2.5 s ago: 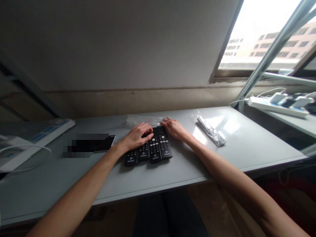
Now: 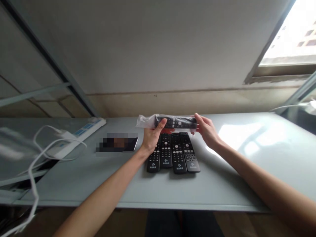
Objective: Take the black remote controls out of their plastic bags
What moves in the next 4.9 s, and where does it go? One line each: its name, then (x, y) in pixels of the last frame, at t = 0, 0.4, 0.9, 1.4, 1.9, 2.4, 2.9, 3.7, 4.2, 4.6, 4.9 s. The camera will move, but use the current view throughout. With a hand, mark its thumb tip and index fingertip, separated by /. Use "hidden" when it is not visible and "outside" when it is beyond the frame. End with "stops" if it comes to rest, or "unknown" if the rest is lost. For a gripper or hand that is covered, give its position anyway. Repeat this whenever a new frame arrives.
black remote control: (176, 123) (172, 120) (181, 114) (171, 114) (154, 112) (149, 109) (146, 109) (140, 108) (147, 104) (158, 107) (157, 111)
clear plastic bag: (168, 122) (166, 120) (181, 111) (184, 95) (195, 111) (176, 118) (180, 117) (174, 120) (172, 121) (179, 119) (177, 120)
left hand: (167, 118)/(166, 122) (161, 115)/(160, 112) (162, 118)/(160, 118) (161, 117)/(165, 122) (152, 112)/(153, 116) (154, 113)/(154, 115) (153, 113)/(152, 115) (149, 113)/(145, 115) (154, 113)/(148, 113) (161, 116)/(160, 115) (159, 118)/(161, 116)
right hand: (195, 114)/(189, 121) (189, 119)/(193, 130) (206, 103)/(205, 108) (203, 75)/(202, 76) (216, 109)/(222, 112) (191, 119)/(197, 116) (195, 113)/(198, 112) (193, 115)/(198, 112) (188, 113)/(189, 114) (194, 110)/(194, 112) (191, 108)/(189, 113)

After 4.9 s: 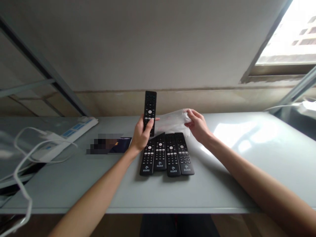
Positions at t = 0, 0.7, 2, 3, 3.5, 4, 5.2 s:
clear plastic bag: (171, 122) (166, 125) (163, 124) (162, 127) (166, 123) (166, 126) (168, 126)
left hand: (153, 119)/(155, 117) (154, 122)/(152, 121) (153, 120)/(150, 119) (149, 120)/(145, 118) (152, 122)/(146, 119) (150, 120)/(148, 120) (151, 119)/(151, 121)
right hand: (187, 109)/(184, 113) (177, 126)/(163, 122) (174, 123)/(172, 126) (170, 125)/(174, 127) (178, 125)/(177, 126) (172, 128)/(166, 120) (178, 131)/(173, 133)

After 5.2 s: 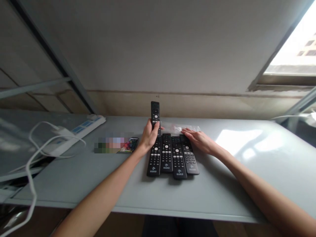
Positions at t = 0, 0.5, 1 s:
black remote control: (156, 117) (183, 132) (204, 153)
left hand: (159, 121)/(158, 124) (179, 140)/(176, 140) (180, 150)/(173, 147)
right hand: (185, 134)/(179, 136) (189, 123)/(190, 135) (192, 135)/(209, 142)

